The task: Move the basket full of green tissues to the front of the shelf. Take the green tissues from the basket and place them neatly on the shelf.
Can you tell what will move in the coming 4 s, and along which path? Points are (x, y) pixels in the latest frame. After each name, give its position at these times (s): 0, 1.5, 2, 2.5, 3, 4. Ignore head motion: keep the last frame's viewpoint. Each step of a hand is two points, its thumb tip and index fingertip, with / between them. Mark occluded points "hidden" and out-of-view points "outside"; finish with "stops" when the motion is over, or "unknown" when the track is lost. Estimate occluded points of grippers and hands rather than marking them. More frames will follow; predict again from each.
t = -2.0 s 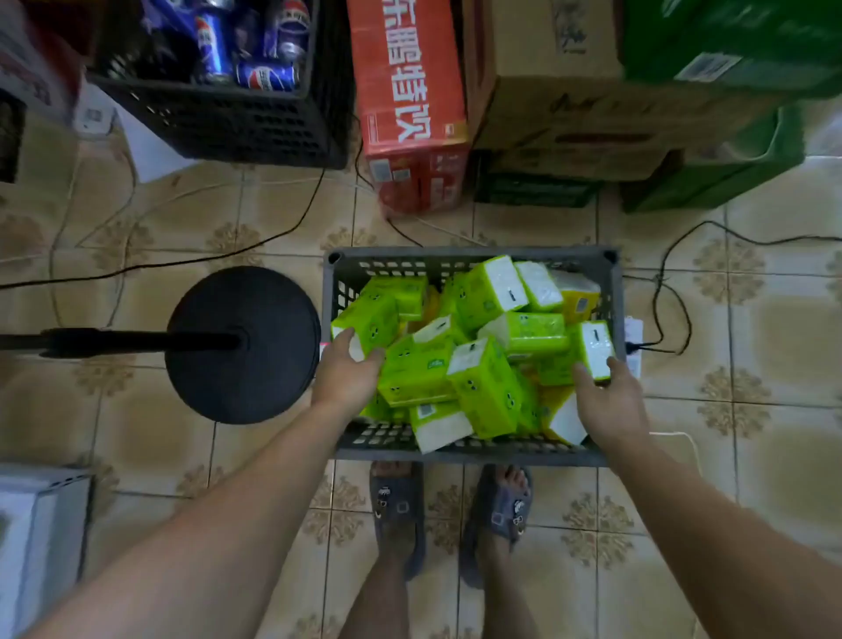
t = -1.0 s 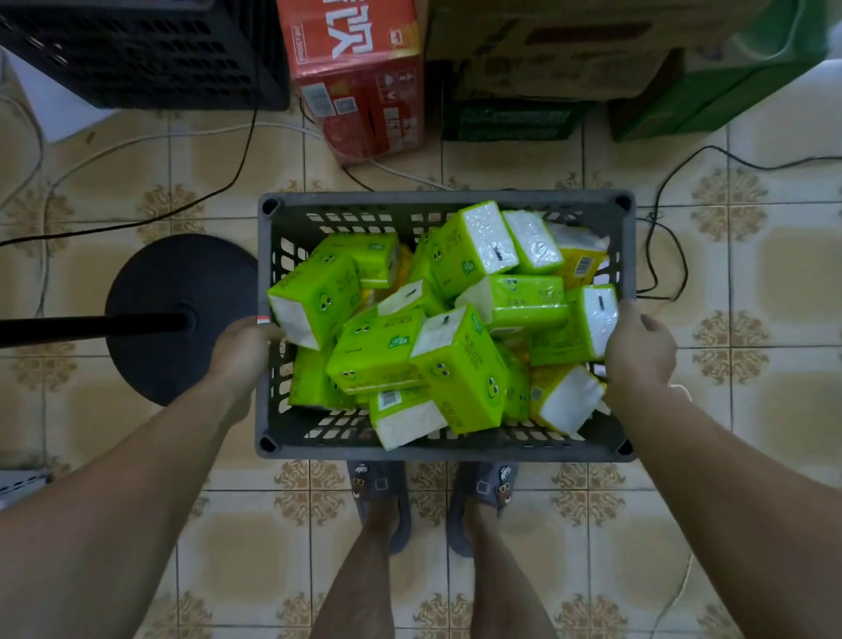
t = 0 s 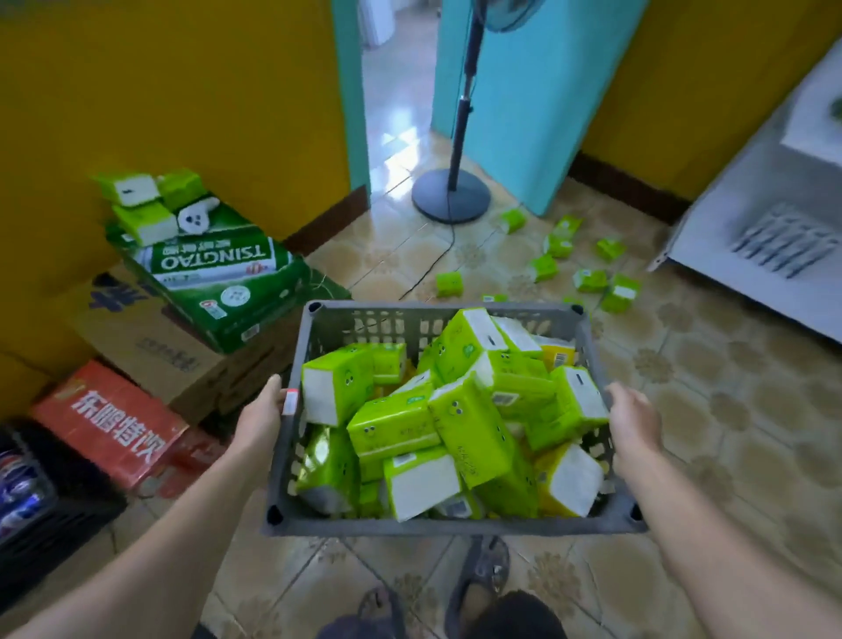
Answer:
gray plastic basket: (450, 419) outside outside (840, 317) (824, 323) outside
green tissue pack: (472, 430) (472, 430) (472, 430) (472, 430) (472, 430) outside
left hand: (274, 372)/(303, 396) outside unknown
right hand: (610, 387)/(600, 392) outside unknown

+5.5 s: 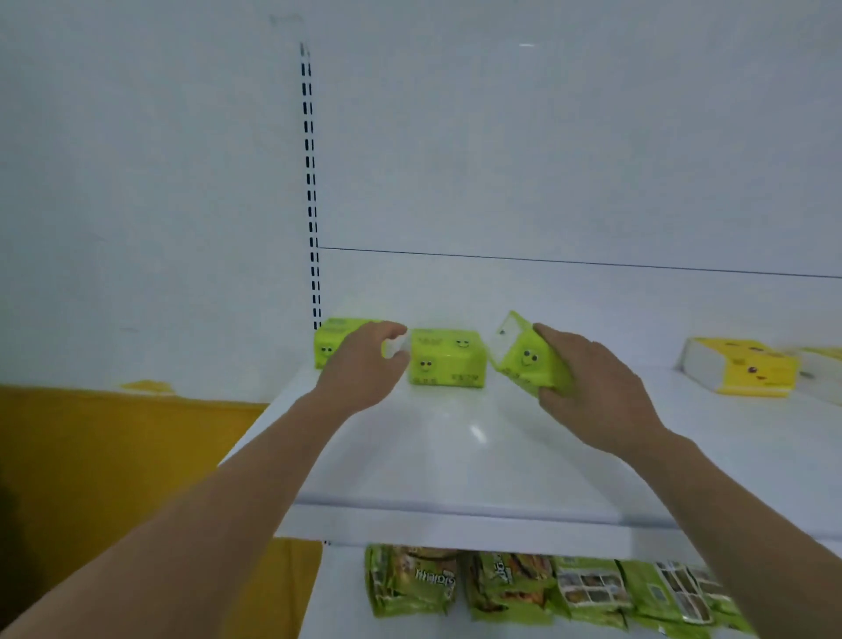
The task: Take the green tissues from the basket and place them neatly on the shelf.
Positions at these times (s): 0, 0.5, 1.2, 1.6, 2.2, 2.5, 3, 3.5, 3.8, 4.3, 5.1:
green tissue pack: (530, 354) (518, 367) (506, 358) (498, 356) (498, 357) (498, 358) (497, 354) (489, 354) stops
green tissue pack: (447, 357) (447, 357) (426, 349) stops
left hand: (405, 348)/(404, 325) (381, 364)/(379, 328) (405, 358)/(387, 327) (399, 349)/(396, 325) (392, 356)/(383, 324) (396, 353)/(389, 326) (407, 348)/(398, 323) (587, 491)/(591, 458) outside outside outside
right hand: (542, 389)/(532, 329) (527, 384)/(500, 338) (441, 357)/(454, 323) (467, 356)/(472, 327) (474, 362)/(476, 331) (476, 356)/(474, 335) (480, 367)/(481, 331) (672, 538)/(643, 505) outside outside outside

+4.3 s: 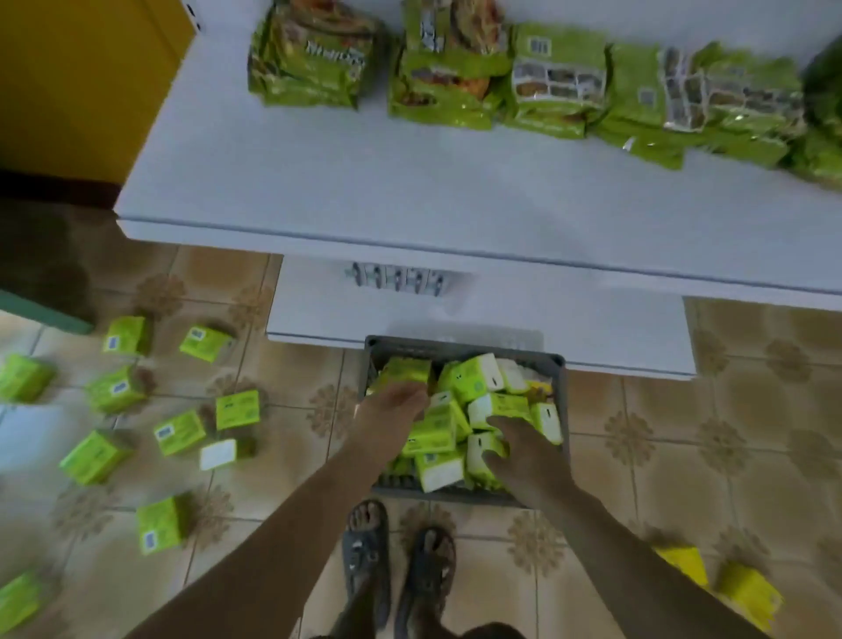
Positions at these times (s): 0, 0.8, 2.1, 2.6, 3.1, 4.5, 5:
green tissue pack: (429, 432) (428, 418) hidden hidden outside outside outside
green tissue pack: (439, 468) (439, 468) hidden hidden hidden hidden (427, 448)
left hand: (421, 394)/(424, 389) (403, 418)/(406, 414) unknown
right hand: (481, 445)/(487, 409) (428, 431)/(436, 397) unknown

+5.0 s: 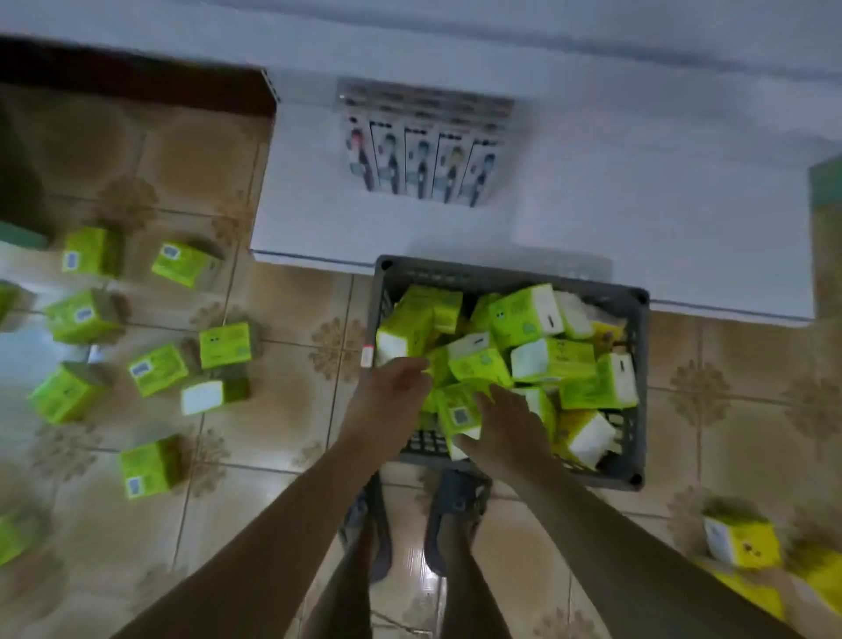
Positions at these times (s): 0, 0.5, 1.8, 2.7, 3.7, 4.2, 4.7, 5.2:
left hand: (436, 373)/(440, 365) (416, 391)/(419, 376) unknown

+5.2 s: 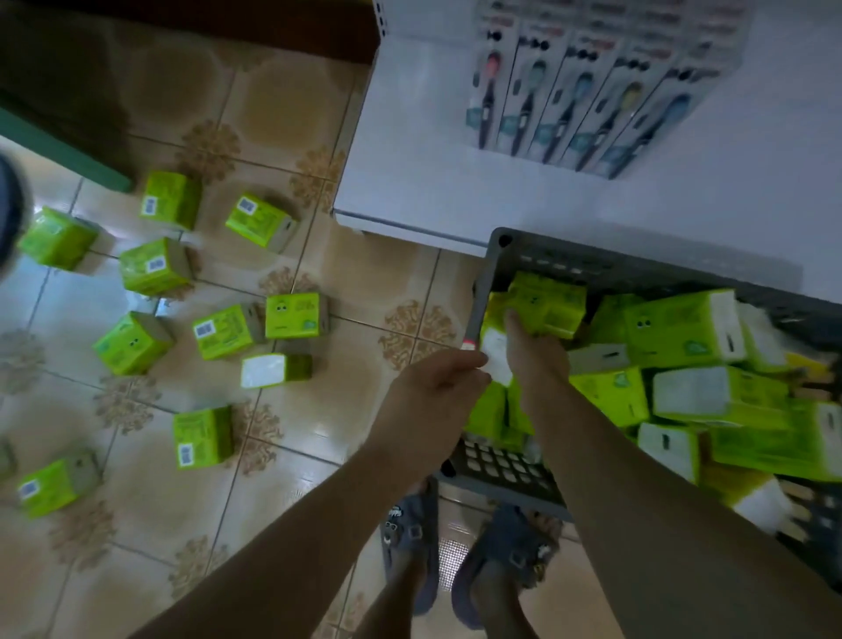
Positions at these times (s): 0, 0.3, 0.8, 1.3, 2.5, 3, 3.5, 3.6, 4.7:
left hand: (485, 374)/(494, 363) (495, 364)/(506, 347) unknown

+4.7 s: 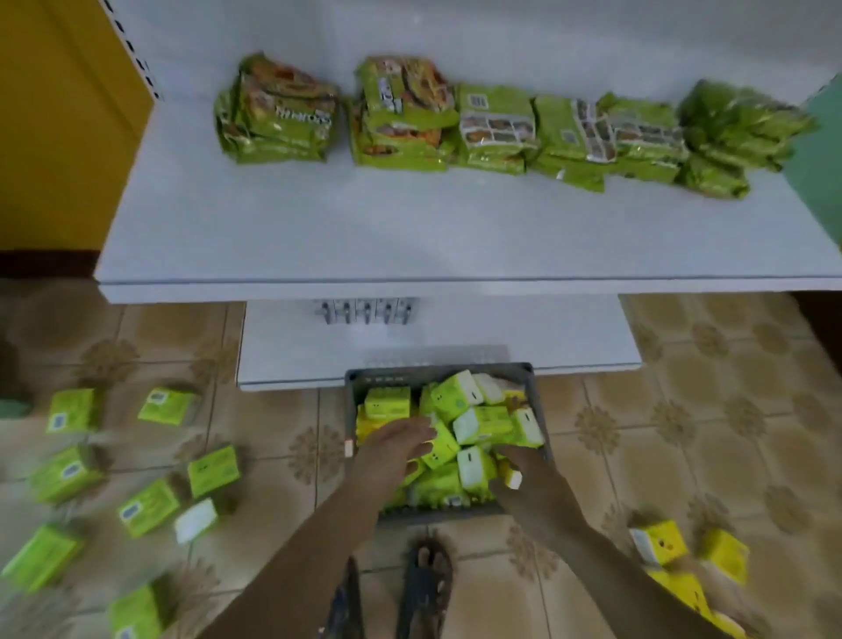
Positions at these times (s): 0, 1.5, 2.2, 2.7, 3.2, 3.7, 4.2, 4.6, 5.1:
green tissue pack: (439, 444) (458, 421) hidden hidden outside outside outside outside outside
left hand: (426, 423)/(436, 424) (414, 393)/(429, 391) unknown
right hand: (488, 471)/(493, 437) (469, 427)/(485, 394) unknown

